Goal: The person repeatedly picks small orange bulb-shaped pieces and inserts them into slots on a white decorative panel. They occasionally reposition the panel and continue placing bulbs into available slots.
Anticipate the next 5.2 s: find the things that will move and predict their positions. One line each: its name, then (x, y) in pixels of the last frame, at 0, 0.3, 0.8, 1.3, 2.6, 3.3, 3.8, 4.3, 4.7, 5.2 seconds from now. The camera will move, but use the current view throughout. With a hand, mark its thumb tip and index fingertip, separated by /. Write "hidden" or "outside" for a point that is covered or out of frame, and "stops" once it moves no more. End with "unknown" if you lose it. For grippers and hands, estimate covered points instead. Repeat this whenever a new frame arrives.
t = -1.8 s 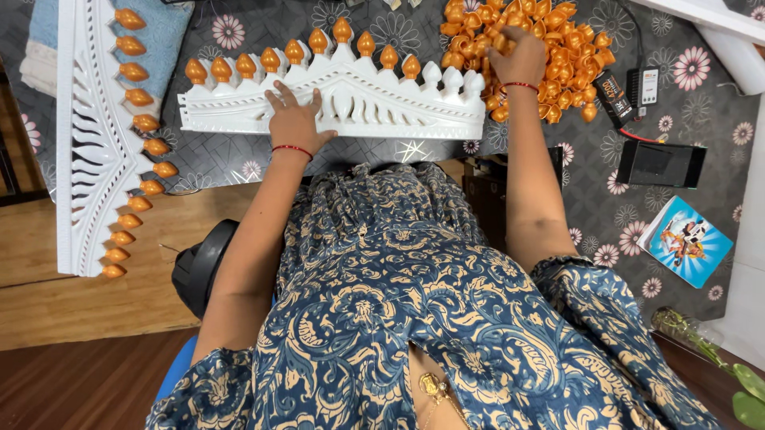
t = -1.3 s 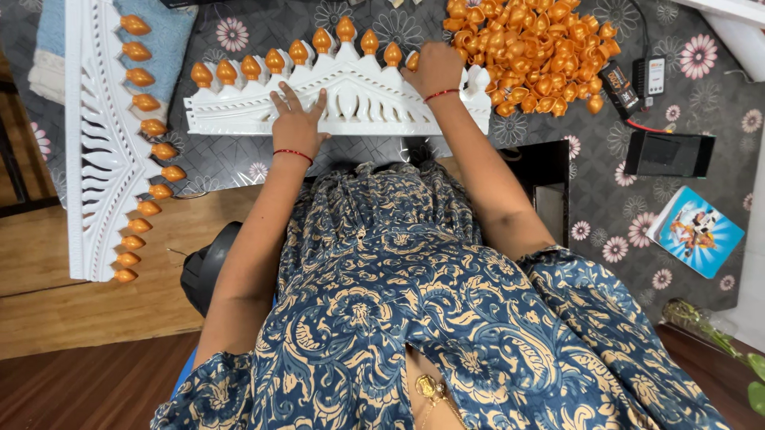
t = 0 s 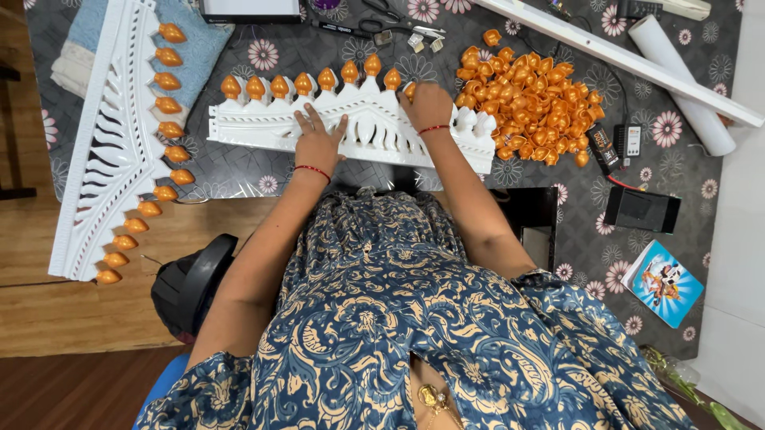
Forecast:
orange bulb piece: (392, 79) (392, 79) (392, 79) (392, 79) (398, 83) (397, 81) (402, 79) (407, 77) (411, 76) (519, 82)
right hand: (399, 95)/(419, 95) (403, 96)/(421, 99) (404, 97)/(424, 93) (402, 91)/(420, 80) (386, 88)/(402, 73) (385, 87)/(400, 78) (383, 84)/(398, 64) (390, 79)/(396, 65) (396, 72)/(404, 60) (505, 81)/(517, 67)

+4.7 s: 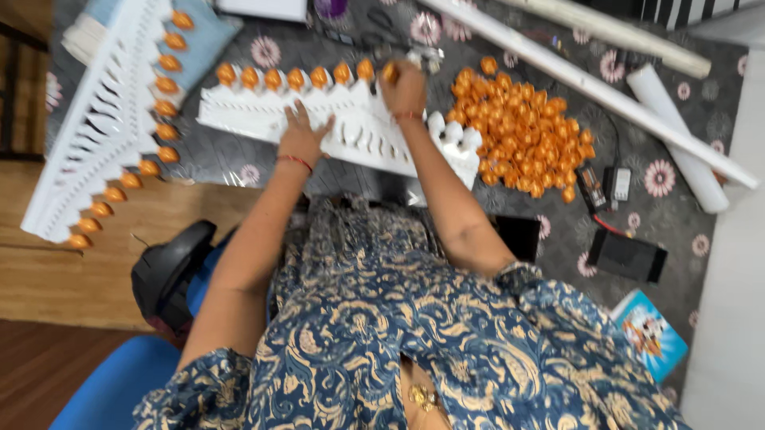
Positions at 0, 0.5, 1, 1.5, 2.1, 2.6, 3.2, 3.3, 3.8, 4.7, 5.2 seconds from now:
orange bulb piece: (250, 78) (250, 78) (250, 78) (250, 78) (250, 78) (250, 78) (264, 77) (261, 74) (228, 27) hidden hidden
orange bulb piece: (390, 73) (504, 97) hidden hidden hidden hidden hidden hidden hidden hidden hidden
left hand: (327, 157)/(334, 115) (327, 159)/(333, 115) (318, 151)/(315, 127) (235, 78)/(218, 67) (231, 75)/(218, 71) (238, 68)/(231, 66) (257, 79)/(252, 73) (258, 81)/(249, 71) (244, 40)/(231, 26) (274, 92)/(263, 68) (277, 97)/(257, 81)
right hand: (382, 73)/(392, 63) (496, 100)/(509, 86) (376, 85)/(376, 74) (350, 95)/(347, 84) (345, 96)/(341, 85) (348, 100)/(344, 89) (345, 100)/(343, 88) (345, 100)/(342, 88) (341, 97)/(338, 87) (527, 132)/(514, 119) (553, 139)/(539, 142)

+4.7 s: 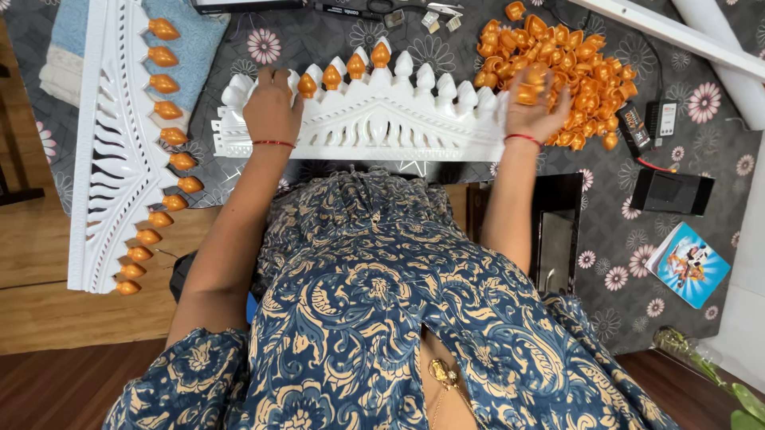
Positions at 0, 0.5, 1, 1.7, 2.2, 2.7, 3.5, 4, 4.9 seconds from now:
orange bulb piece: (307, 85) (307, 85) (307, 85) (307, 85) (307, 85) (312, 70) hidden hidden (308, 71)
left hand: (303, 96)/(287, 74) (300, 97)/(277, 84) (299, 84)/(279, 73) (301, 79)/(286, 76) (293, 77)/(275, 62) (323, 75)/(295, 68) (324, 80)/(300, 60) (313, 62)/(311, 60) (307, 83)/(291, 70)
right hand: (570, 87)/(551, 72) (593, 85)/(572, 86) (462, 90)/(482, 69) (319, 130)/(305, 99) (318, 133)/(302, 101) (331, 123)/(324, 97) (332, 124)/(320, 98) (331, 123)/(325, 102) (332, 107)/(319, 88)

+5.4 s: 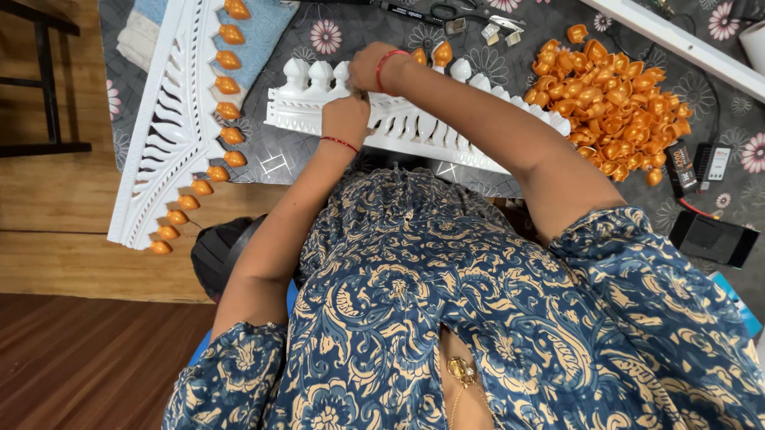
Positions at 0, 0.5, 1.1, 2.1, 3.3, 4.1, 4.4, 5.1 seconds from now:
left hand: (369, 133)/(359, 112) (357, 104)/(355, 81) (346, 71)/(366, 70) (387, 114)/(375, 91) (384, 92)/(387, 84) (389, 87)/(392, 80) (390, 86)/(394, 81) (398, 86)/(397, 75)
right hand: (363, 81)/(367, 77) (371, 83)/(368, 75) (376, 65)/(375, 44) (392, 74)/(397, 74) (428, 67)/(410, 66) (430, 66)/(414, 61) (435, 59)/(425, 52) (439, 60)/(447, 32)

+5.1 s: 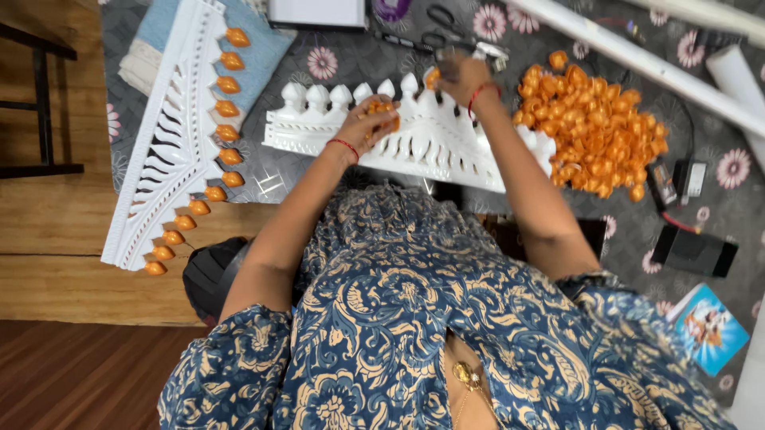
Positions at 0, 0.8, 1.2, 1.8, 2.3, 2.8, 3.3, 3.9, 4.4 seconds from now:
left hand: (393, 109)/(392, 99) (427, 109)/(428, 99) (437, 121)/(437, 118) (431, 119)/(433, 115) (424, 119)/(430, 115) (479, 93)/(475, 86) (571, 181)/(573, 158) (576, 192)/(570, 138) (360, 190)/(353, 175)
right hand: (432, 84)/(439, 59) (455, 60)/(434, 63) (448, 74)/(434, 74) (450, 77)/(433, 71) (462, 69)/(450, 65) (506, 96)/(488, 87) (563, 142)/(548, 126) (543, 153)/(525, 134) (639, 138)/(630, 125)

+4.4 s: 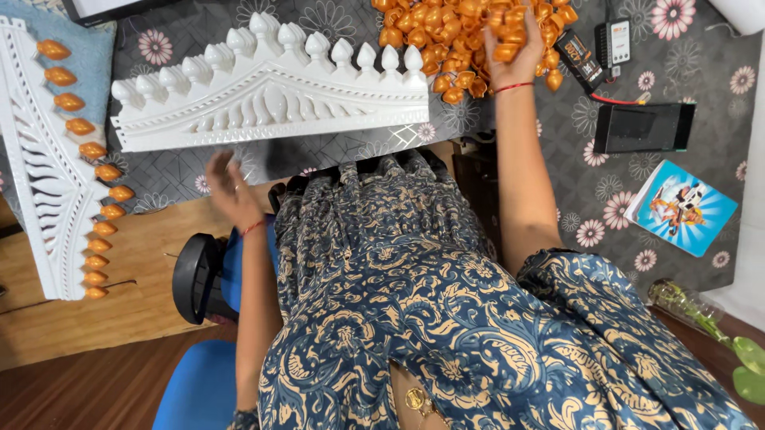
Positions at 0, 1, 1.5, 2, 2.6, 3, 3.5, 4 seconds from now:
white panel with orange bulbs: (54, 185) (54, 185) (54, 185) (54, 185) (59, 169) (45, 198) outside (190, 120)
left hand: (234, 166)/(221, 152) (230, 200)/(229, 198) (211, 196)/(214, 195) (149, 200)/(113, 204) (98, 171)/(21, 169) (18, 174)/(18, 184) outside (145, 181)/(126, 160)
right hand: (529, 11)/outside (522, 3)/outside (454, 19)/(455, 12) (435, 20)/(438, 10) (421, 59)/(427, 47) (407, 84)/(408, 75) (307, 87)/(302, 71) (396, 85)/(409, 63)

